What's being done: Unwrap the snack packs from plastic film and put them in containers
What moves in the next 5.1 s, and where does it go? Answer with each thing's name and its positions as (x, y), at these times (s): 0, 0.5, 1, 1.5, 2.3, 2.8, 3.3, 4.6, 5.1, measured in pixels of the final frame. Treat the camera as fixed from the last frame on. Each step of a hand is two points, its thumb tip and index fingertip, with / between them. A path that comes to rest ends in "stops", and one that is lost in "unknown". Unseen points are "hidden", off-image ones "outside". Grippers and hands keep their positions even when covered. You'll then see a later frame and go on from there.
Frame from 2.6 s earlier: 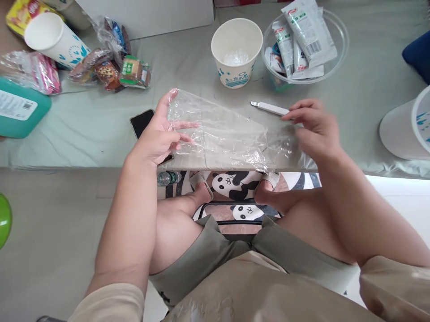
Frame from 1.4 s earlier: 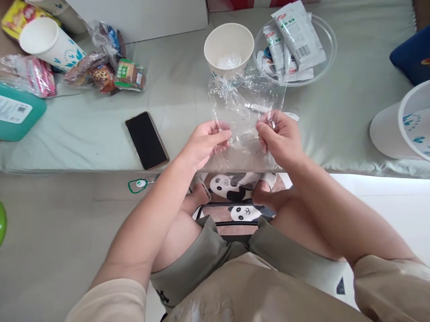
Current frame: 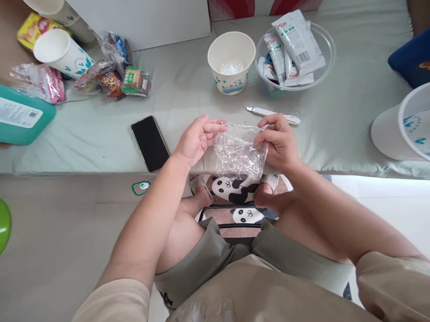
clear plastic film: (241, 150) (237, 154) (236, 135) (241, 120) (243, 138) (247, 142) (242, 154) (246, 132) (247, 57)
left hand: (219, 124)/(226, 130) (225, 148)/(229, 129) (230, 147)/(226, 117) (237, 136)/(231, 131) (232, 135)/(230, 128) (224, 128)/(221, 133) (229, 154)/(238, 139) (244, 141)/(243, 123) (219, 106)/(215, 101)
right hand: (257, 138)/(253, 147) (261, 143)/(252, 149) (244, 141)/(251, 117) (260, 125)/(260, 115) (255, 131)/(250, 124) (261, 124)/(259, 132) (252, 143)/(256, 133) (244, 137)/(253, 121) (248, 72)/(243, 68)

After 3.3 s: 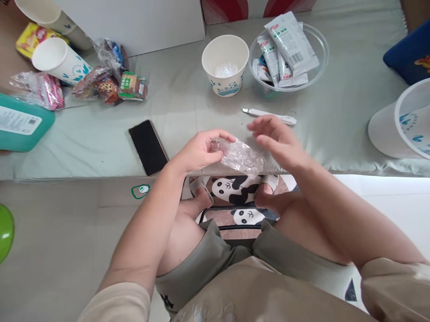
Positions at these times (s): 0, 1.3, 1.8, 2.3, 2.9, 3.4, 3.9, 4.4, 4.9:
clear plastic film: (239, 156) (242, 134) (239, 60) (218, 70) (225, 64) stops
clear plastic film: (134, 87) (134, 87) (134, 87) (134, 87) (134, 92) (226, 122) (238, 122) (242, 126) (240, 111)
green biscuit snack packs: (133, 87) (133, 87) (133, 87) (133, 87) (133, 92) (226, 122) (237, 120) (241, 125) (239, 110)
white utility knife: (269, 115) (269, 115) (269, 115) (269, 115) (269, 115) (269, 115) (268, 118) (275, 115) (260, 118)
left hand: (225, 157)/(234, 142) (240, 143)/(238, 125) (214, 109)/(210, 105) (174, 105)/(172, 105) (151, 111)/(146, 117) (220, 128)/(213, 108) (248, 125)/(232, 108) (246, 127)/(235, 116) (248, 115)/(239, 106)
right hand: (248, 145)/(251, 135) (240, 139)/(248, 123) (240, 75)/(235, 71) (200, 49)/(198, 43) (138, 104)/(125, 85) (228, 104)/(221, 130) (266, 124)/(267, 117) (273, 123)/(269, 128) (258, 123)/(254, 134)

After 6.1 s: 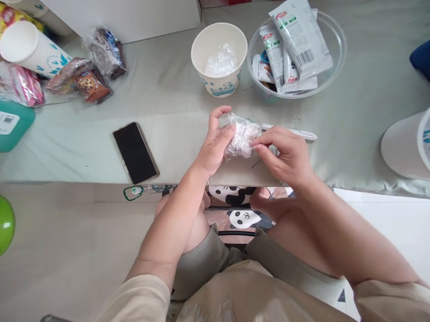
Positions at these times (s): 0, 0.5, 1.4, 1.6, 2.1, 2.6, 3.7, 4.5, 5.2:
clear plastic film: (243, 136) (270, 129) (240, 119) (246, 120) (249, 121) (222, 120) (206, 121) (204, 168) (246, 153)
green biscuit snack packs: (241, 136) (255, 150) (244, 139) (248, 142) (250, 141) (231, 129) (216, 136) (211, 165) (223, 174)
left hand: (232, 121)/(231, 110) (246, 137)/(253, 118) (233, 116)/(242, 120) (238, 119)/(249, 125) (232, 115)/(248, 114) (201, 105)/(219, 95) (184, 103)/(200, 100) (207, 137)/(181, 102) (188, 161)/(182, 142)
right hand: (252, 147)/(248, 148) (303, 106)/(292, 117) (255, 143)/(252, 141) (251, 143)/(248, 143) (258, 139)/(251, 139) (250, 154)/(240, 157) (234, 172)/(235, 160) (266, 150)/(268, 154) (306, 110)/(310, 114)

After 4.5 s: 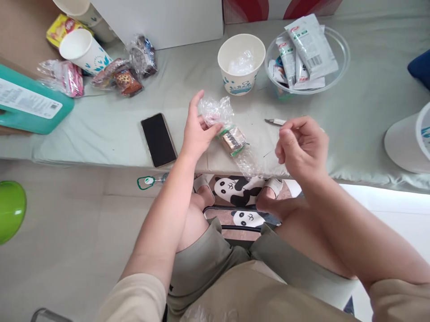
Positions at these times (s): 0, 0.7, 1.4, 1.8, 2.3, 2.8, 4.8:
clear plastic film: (232, 136) (258, 134) (262, 128) (240, 124) (235, 135) (229, 142) (226, 139)
green biscuit snack packs: (233, 140) (243, 149) (243, 149) (243, 149) (243, 149) (238, 154) (355, 17)
left hand: (226, 124)/(205, 95) (206, 147)/(202, 130) (218, 114)/(215, 123) (189, 98)/(189, 118) (222, 144)/(218, 133) (212, 184)/(216, 179) (255, 148)/(256, 127)
right hand: (281, 127)/(281, 135) (315, 105)/(318, 109) (261, 153)/(252, 146) (269, 170)/(266, 179) (255, 177)/(253, 179) (250, 145)/(244, 138) (341, 29)/(346, 42)

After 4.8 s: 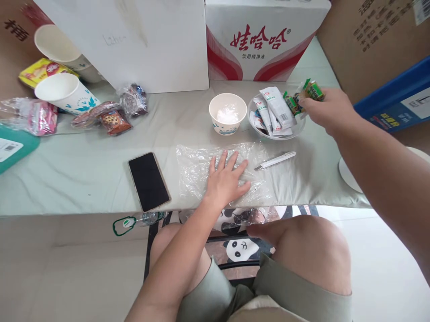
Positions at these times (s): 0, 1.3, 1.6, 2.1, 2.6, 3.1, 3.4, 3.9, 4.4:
clear plastic film: (220, 174) (220, 174) (227, 181) (246, 172) (242, 167) (245, 172) (245, 176) (240, 170) (244, 184)
green biscuit snack packs: (306, 95) (266, 117) stops
left hand: (248, 182)/(246, 162) (248, 186)/(247, 164) (245, 188)/(249, 165) (219, 183)/(211, 161) (217, 217)/(234, 206) (226, 211)/(231, 202) (223, 213)/(231, 208) (213, 206)/(218, 208) (202, 186)/(202, 192)
right hand: (299, 100)/(303, 107) (266, 164)/(276, 151) (265, 163)/(267, 165) (284, 152)/(288, 155) (299, 164)/(310, 152) (245, 219)/(234, 202) (255, 209)/(247, 208) (276, 190)/(268, 190) (280, 173)/(280, 181)

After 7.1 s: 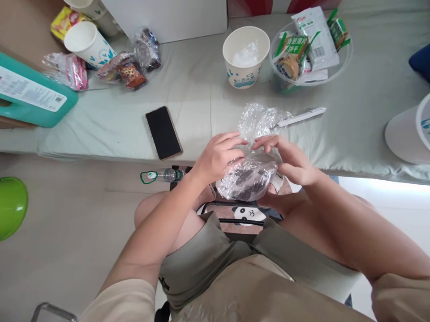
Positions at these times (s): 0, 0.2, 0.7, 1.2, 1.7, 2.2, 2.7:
clear plastic film: (254, 152) (249, 145) (253, 137) (248, 134) (252, 129) (250, 135) (238, 138)
left hand: (242, 160)/(244, 160) (237, 149)/(235, 153) (241, 154)/(229, 168) (232, 134)/(230, 143) (232, 128)/(230, 128) (246, 160)/(249, 146) (221, 161)/(228, 160)
right hand: (273, 169)/(265, 159) (260, 175)/(255, 153) (266, 134)/(267, 138) (267, 136)/(269, 120) (251, 153)/(248, 138) (246, 164)/(242, 150) (245, 173)/(243, 151)

